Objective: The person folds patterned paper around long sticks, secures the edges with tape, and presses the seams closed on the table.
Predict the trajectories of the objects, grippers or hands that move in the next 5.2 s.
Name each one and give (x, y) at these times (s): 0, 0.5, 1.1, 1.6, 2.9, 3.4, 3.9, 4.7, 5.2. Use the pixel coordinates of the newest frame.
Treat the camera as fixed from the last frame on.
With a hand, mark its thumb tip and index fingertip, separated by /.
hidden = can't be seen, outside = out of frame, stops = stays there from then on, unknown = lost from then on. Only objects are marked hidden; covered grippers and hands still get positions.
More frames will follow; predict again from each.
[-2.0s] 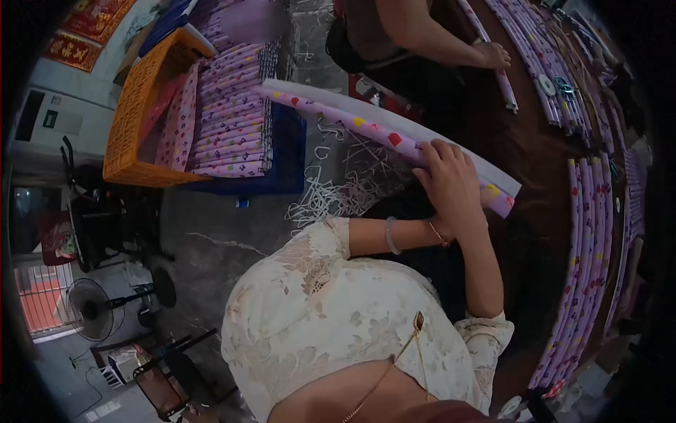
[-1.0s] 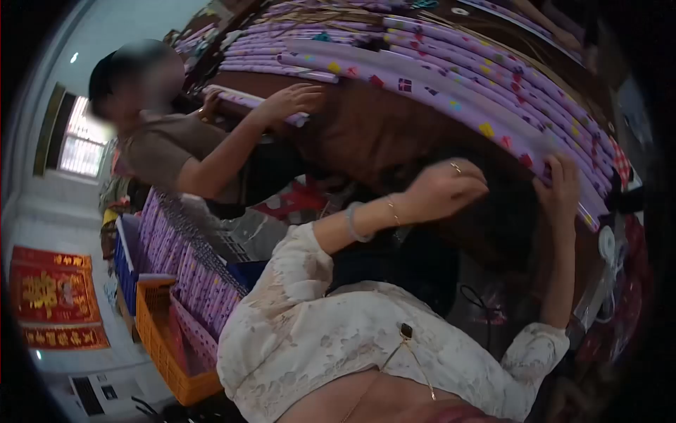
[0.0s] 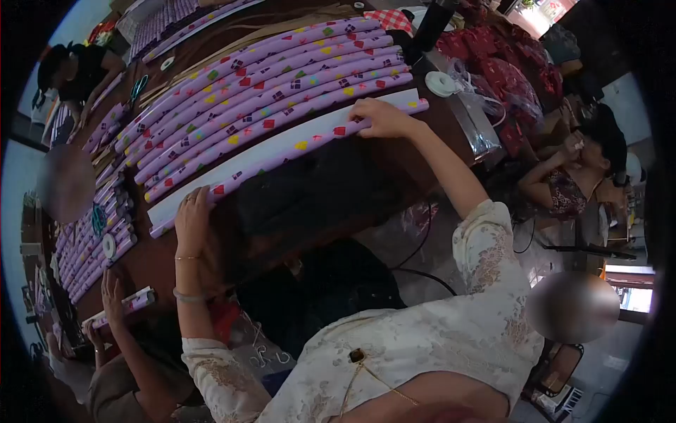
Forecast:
purple patterned paper roll: (280, 151) (282, 152) (285, 151) (280, 153) (251, 167) stops
white tape roll: (440, 84) (440, 84) (438, 84) (394, 76) (243, 161) (230, 167) (249, 154) stops
left hand: (209, 204)/(205, 185) (209, 205)/(207, 187) (210, 204)/(209, 187) (210, 204)/(208, 189) (217, 170)/(216, 171) (165, 200)/(163, 200) (148, 208)/(145, 210) (160, 214)/(159, 218) (161, 212)/(159, 217)
right hand: (364, 131)/(354, 118) (366, 138)/(359, 121) (443, 95)/(445, 83) (403, 79)/(394, 74) (244, 155)/(250, 163) (233, 175)/(232, 163) (243, 145)/(257, 149) (247, 159)/(258, 155) (246, 156)/(255, 153)

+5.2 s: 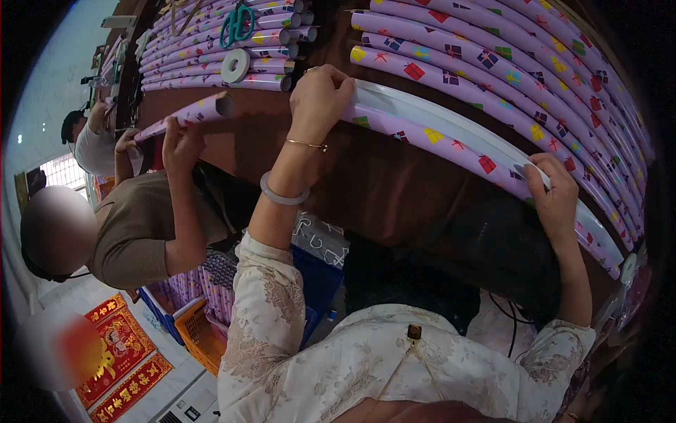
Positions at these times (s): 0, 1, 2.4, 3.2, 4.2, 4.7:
white tape roll: (534, 174) (598, 230) (592, 216) (588, 206) (584, 199) (585, 196)
left hand: (350, 82)/(340, 83) (341, 79)/(330, 83) (337, 78)/(326, 83) (339, 78)/(330, 78) (323, 68)/(310, 57) outside
right hand: (528, 166)/(533, 168) (599, 227)/(597, 237) (587, 207)/(598, 219) (586, 201)/(598, 202) (585, 199)/(596, 202) (583, 196)/(597, 198)

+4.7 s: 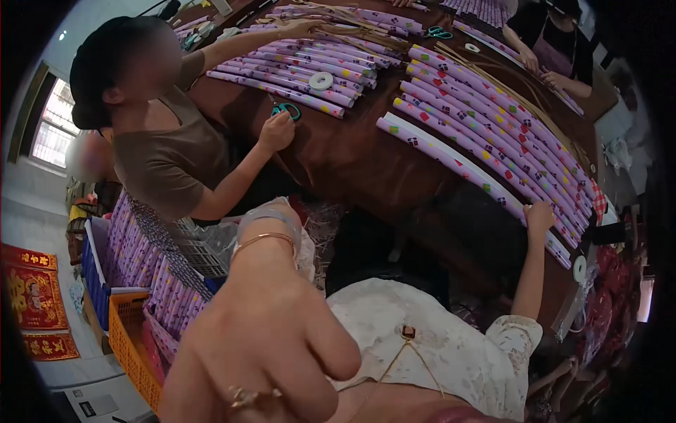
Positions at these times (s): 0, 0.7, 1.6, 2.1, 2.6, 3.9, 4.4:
white tape roll: (528, 208) (528, 209) (529, 209) (527, 208) (530, 210) (534, 222) (529, 212)
left hand: (258, 357)/(317, 351) (227, 403)/(268, 422) (423, 186)/(426, 182) (423, 185)/(423, 183) (421, 185)/(425, 180) (436, 126)/(430, 123) (491, 166)/(486, 162)

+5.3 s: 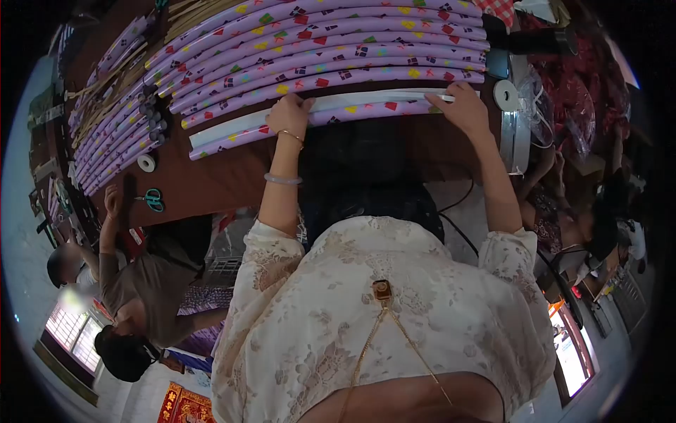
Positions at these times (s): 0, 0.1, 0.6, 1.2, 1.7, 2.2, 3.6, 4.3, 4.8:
white tape roll: (446, 99) (468, 102) (495, 105) (488, 101) (485, 97) stops
right hand: (431, 98)/(450, 99) (454, 97)/(469, 101) (486, 101)/(494, 104) (481, 99)/(495, 98) (480, 97)/(494, 92) stops

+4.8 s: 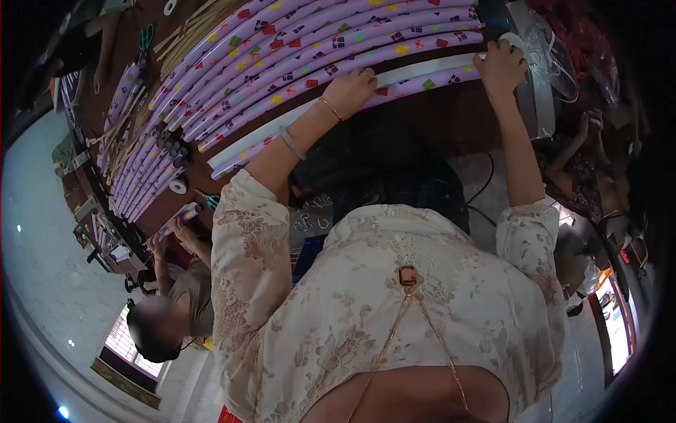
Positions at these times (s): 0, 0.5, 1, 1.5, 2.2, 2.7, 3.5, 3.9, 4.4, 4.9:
left hand: (368, 90)/(377, 80) (378, 80)/(373, 74) (382, 85)/(381, 80) (385, 86)/(384, 82) (385, 89)/(382, 82) (380, 90)/(380, 78) (364, 87)/(361, 83) (325, 106)/(324, 97) (312, 110)/(312, 98) (336, 102)/(337, 94)

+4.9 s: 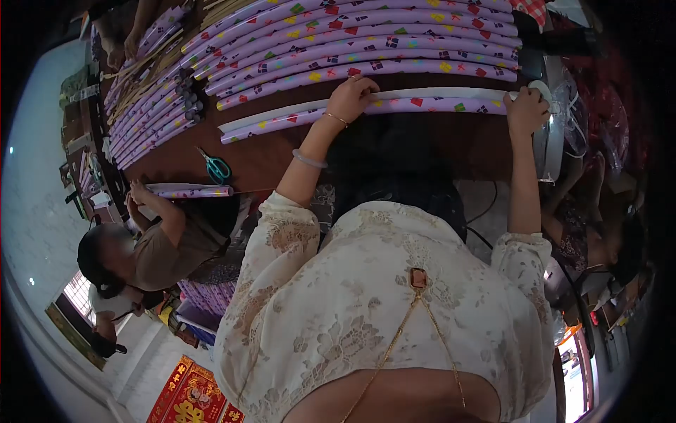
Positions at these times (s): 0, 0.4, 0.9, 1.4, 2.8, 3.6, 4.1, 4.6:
left hand: (372, 97)/(374, 90) (373, 98)/(375, 93) (373, 98)/(370, 91) (396, 93)/(392, 88) (415, 90)/(422, 83) (504, 97)/(501, 91) (507, 101)/(504, 99) (505, 104)/(504, 100)
right hand: (509, 96)/(523, 92) (509, 97)/(523, 91) (509, 97)/(524, 94) (509, 97)/(523, 93) (511, 98)/(524, 96) (511, 105)/(525, 105) (511, 109)/(524, 108) (512, 112)/(523, 110)

